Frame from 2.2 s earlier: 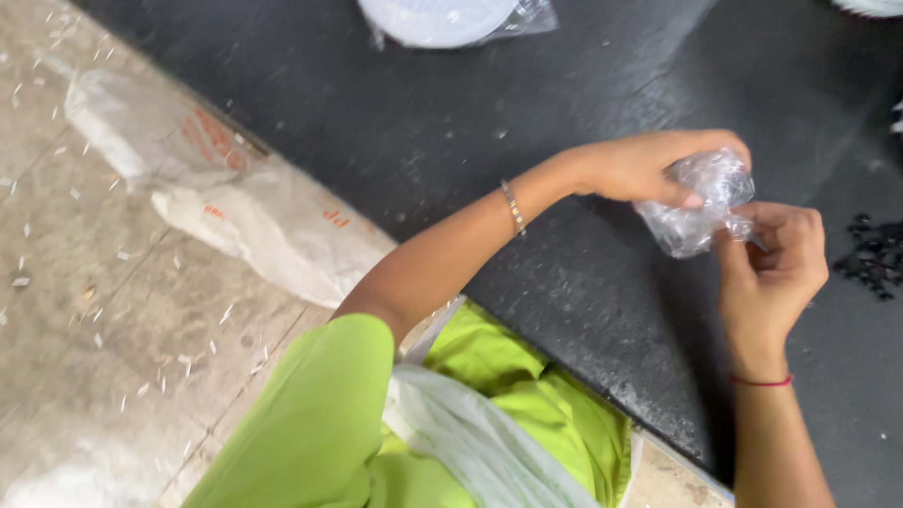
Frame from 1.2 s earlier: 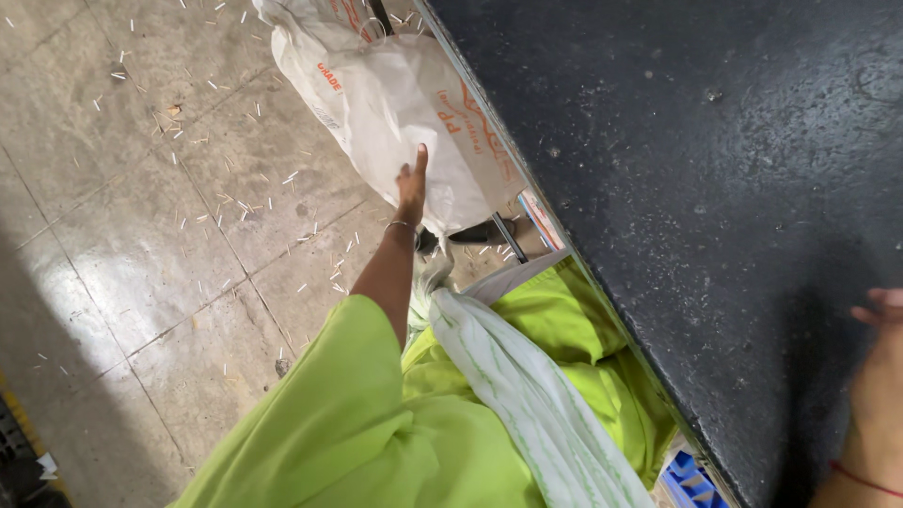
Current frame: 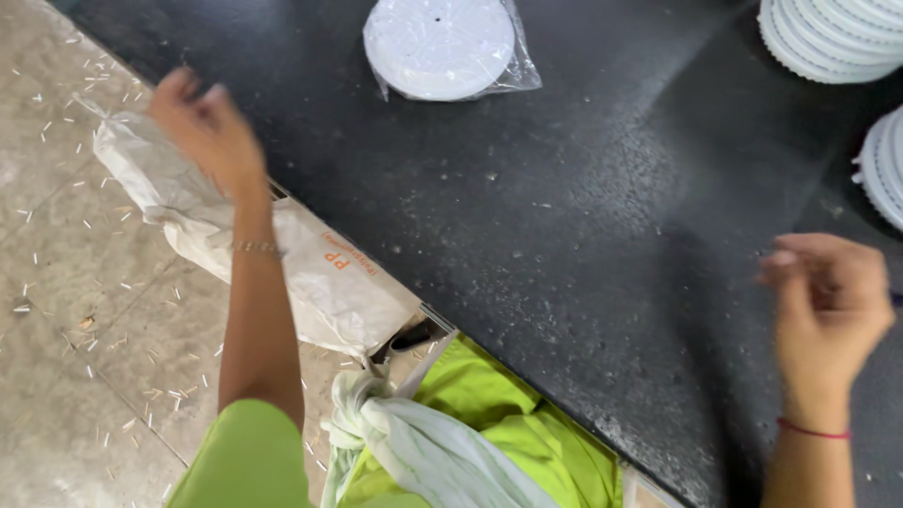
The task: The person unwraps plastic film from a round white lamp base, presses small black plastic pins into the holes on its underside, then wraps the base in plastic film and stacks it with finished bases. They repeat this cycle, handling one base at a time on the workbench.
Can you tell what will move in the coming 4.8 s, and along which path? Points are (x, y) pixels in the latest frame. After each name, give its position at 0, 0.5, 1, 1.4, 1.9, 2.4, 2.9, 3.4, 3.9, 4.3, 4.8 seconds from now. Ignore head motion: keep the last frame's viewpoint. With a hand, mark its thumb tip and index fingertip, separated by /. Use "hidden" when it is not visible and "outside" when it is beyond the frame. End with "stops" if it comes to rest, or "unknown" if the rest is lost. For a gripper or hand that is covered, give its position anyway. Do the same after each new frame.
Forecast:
clear plastic bag: (451, 51) (528, 62) (734, 225) (717, 216) (775, 114) (801, 217) (771, 204) (748, 205) (756, 206) (814, 218) (766, 229)
round white lamp base: (439, 40) (527, 50) (745, 220) (724, 209) (791, 106) (808, 213) (780, 204) (757, 204) (763, 193) (848, 213) (767, 218)
round white lamp base: hidden hidden hidden hidden hidden (758, 249) (719, 232) (703, 228) (697, 230) (696, 225) (683, 229)
left hand: (223, 85)/(185, 66) (498, 50)/(448, 5) (628, 176)/(600, 175) (649, 165)/(643, 176) (680, 145)/(691, 72) (731, 287)/(788, 221) (720, 268)/(742, 256) (715, 260)/(727, 252) (696, 169)/(688, 164) (702, 182)/(691, 177) (705, 217)/(703, 215)
right hand: (780, 258)/(782, 260) (722, 280)/(719, 266) (787, 268)/(802, 256) (769, 273)/(788, 262) (684, 289)/(706, 239) (758, 296)/(825, 221) (730, 287)/(753, 259) (725, 279)/(736, 265) (727, 272)/(736, 268) (766, 268)/(778, 254) (812, 264)/(811, 263)

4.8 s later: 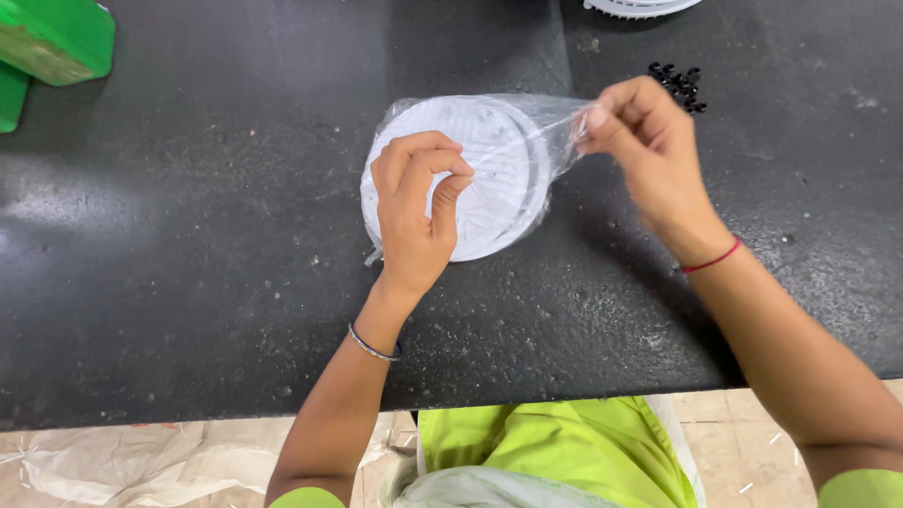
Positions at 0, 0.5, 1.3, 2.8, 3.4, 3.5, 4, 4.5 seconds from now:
clear plastic bag: (477, 169) (497, 167) (484, 164) (503, 194) (513, 190) (506, 178) (385, 181) (416, 207)
round white lamp base: (453, 174) (470, 179) (468, 165) (471, 167) (494, 178) (491, 176) (515, 130) (511, 131)
round white lamp base: (473, 182) (485, 186) (477, 173) (475, 176) (497, 186) (494, 184) (517, 138) (513, 138)
left hand: (467, 168)/(463, 168) (524, 220)/(500, 203) (480, 178)/(465, 178) (378, 140)/(384, 126) (396, 145)/(394, 151) (374, 132)/(377, 136) (224, 120)/(247, 132) (410, 189)/(402, 144)
right hand: (594, 116)/(595, 114) (651, 81)/(645, 77) (564, 174)/(556, 137) (581, 186)/(570, 172) (588, 167)/(571, 148) (587, 163)/(572, 144) (604, 129)/(592, 118) (603, 130)/(591, 115)

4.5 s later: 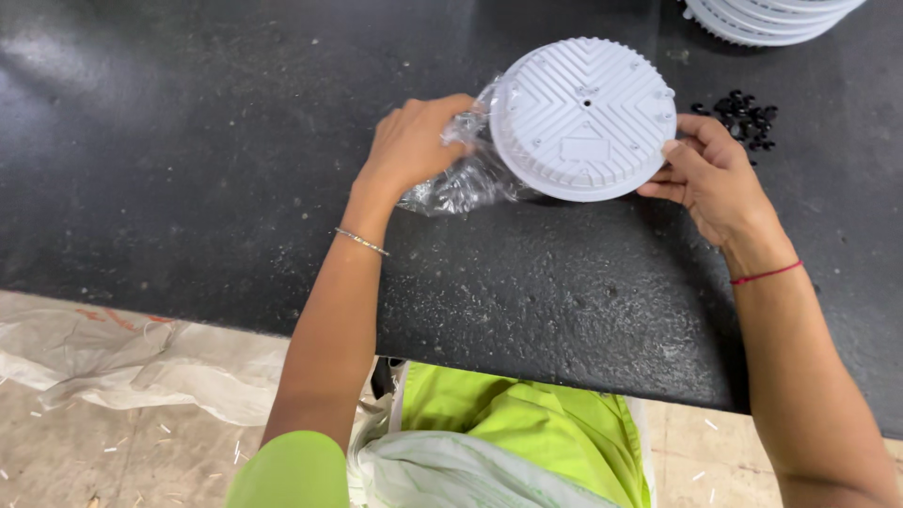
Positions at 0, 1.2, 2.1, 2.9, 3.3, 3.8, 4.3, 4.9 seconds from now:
clear plastic bag: (466, 167) (401, 122) (417, 124) (420, 124) (420, 121) (413, 109) (415, 112) (435, 122)
round white lamp base: (584, 116) (549, 148) stops
round white lamp base: (583, 124) (543, 154) stops
small black plastic pin: hidden hidden hidden (674, 152) (606, 130) (555, 135) stops
left hand: (465, 147)/(470, 99) (382, 85)/(379, 71) (424, 77)/(406, 60) (425, 79)/(410, 59) (426, 74)/(410, 60) (418, 61)/(402, 54) (419, 62)/(402, 56) (451, 76)/(432, 64)
right hand: (670, 140)/(659, 125) (754, 129)/(750, 116) (695, 141)/(695, 129) (679, 156)/(685, 134) (616, 145)/(612, 123) (566, 143)/(553, 124) (581, 148)/(562, 127) (597, 148)/(562, 144)

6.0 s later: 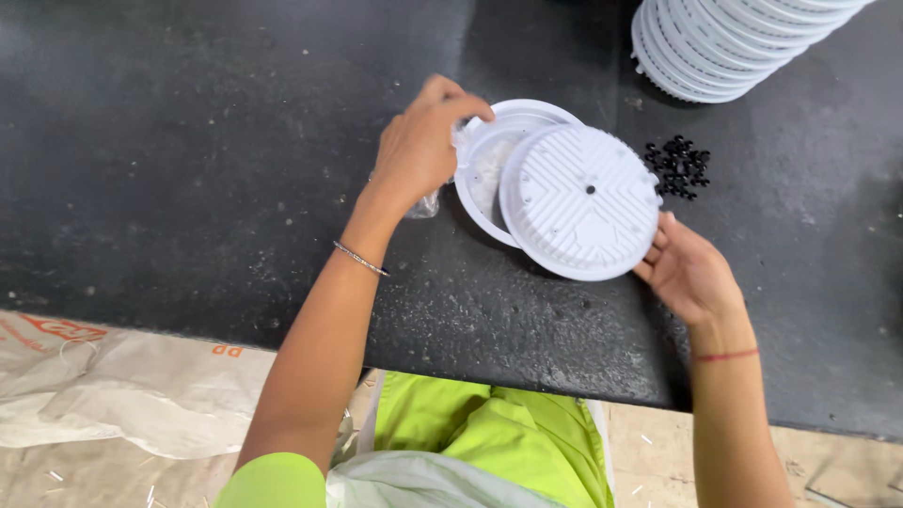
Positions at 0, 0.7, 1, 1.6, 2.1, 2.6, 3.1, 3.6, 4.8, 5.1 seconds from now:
clear plastic bag: (435, 183) (370, 114) (365, 110) (398, 141) (432, 169) (430, 165) (429, 162) (417, 193) (410, 206) (432, 212)
round white lamp base: (583, 200) (466, 11) outside hidden hidden hidden (443, 8) stops
round white lamp base: (514, 169) (514, 169) (514, 169) (514, 169) (514, 169) (536, 173) (548, 171) (525, 174) (509, 194) (534, 203)
small black plastic pin: (590, 189) (458, 16) outside hidden hidden hidden hidden hidden hidden hidden
left hand: (445, 143)/(483, 121) (350, 80)/(348, 36) (345, 81)/(341, 36) (411, 110)/(418, 83) (452, 152)/(475, 130) (451, 148)/(471, 119) (459, 140)/(480, 125) (460, 150)/(457, 149) (449, 156)/(447, 143) (471, 165)/(466, 154)
right hand: (665, 220)/(637, 210) (487, 70)/(480, 47) (455, 36)/(447, 12) (655, 114)/(648, 107) (677, 175)/(674, 157) (619, 215)/(609, 188) (637, 183)/(628, 170) (626, 175)/(614, 169) (659, 170)/(667, 164) (644, 166)/(650, 155)

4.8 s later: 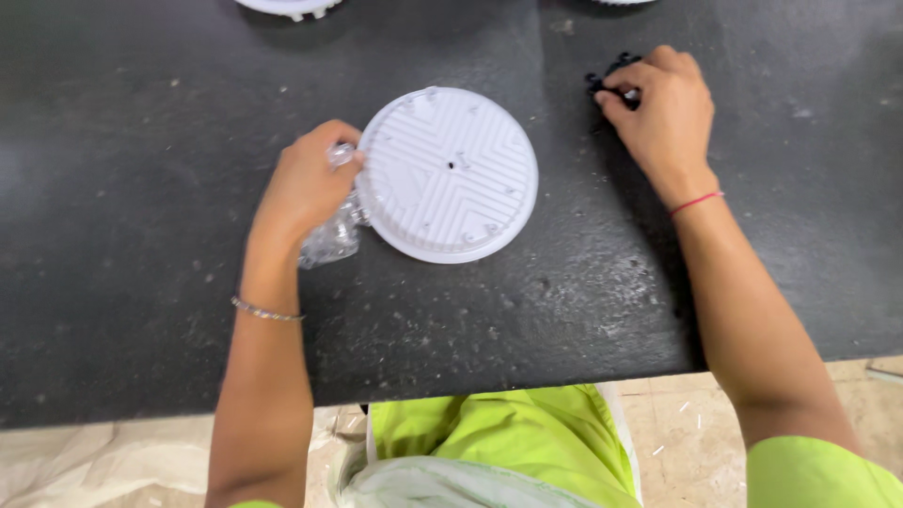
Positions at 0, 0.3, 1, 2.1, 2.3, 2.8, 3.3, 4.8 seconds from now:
clear plastic bag: (336, 223) (361, 223) (370, 229) (371, 230) (372, 230) (376, 216) (269, 152) (171, 129)
round white lamp base: (447, 174) (473, 179) (475, 181) (471, 183) (471, 183) (459, 180) (340, 99) outside
small black plastic pin: (598, 89) (570, 95) (460, 176) (454, 177) (451, 181) (459, 182) (313, 153) outside
left hand: (360, 157)/(356, 142) (386, 161)/(380, 148) (392, 161)/(387, 150) (390, 166)/(386, 152) (391, 164)/(387, 149) (389, 146)/(385, 125) (238, 69)/(216, 35) (90, 65)/(76, 49)
right hand: (609, 101)/(616, 91) (581, 108)/(585, 93) (493, 180)/(482, 165) (518, 182)/(484, 179) (521, 182)/(483, 180) (558, 149)/(534, 100) (500, 109)/(493, 97) (313, 0)/outside

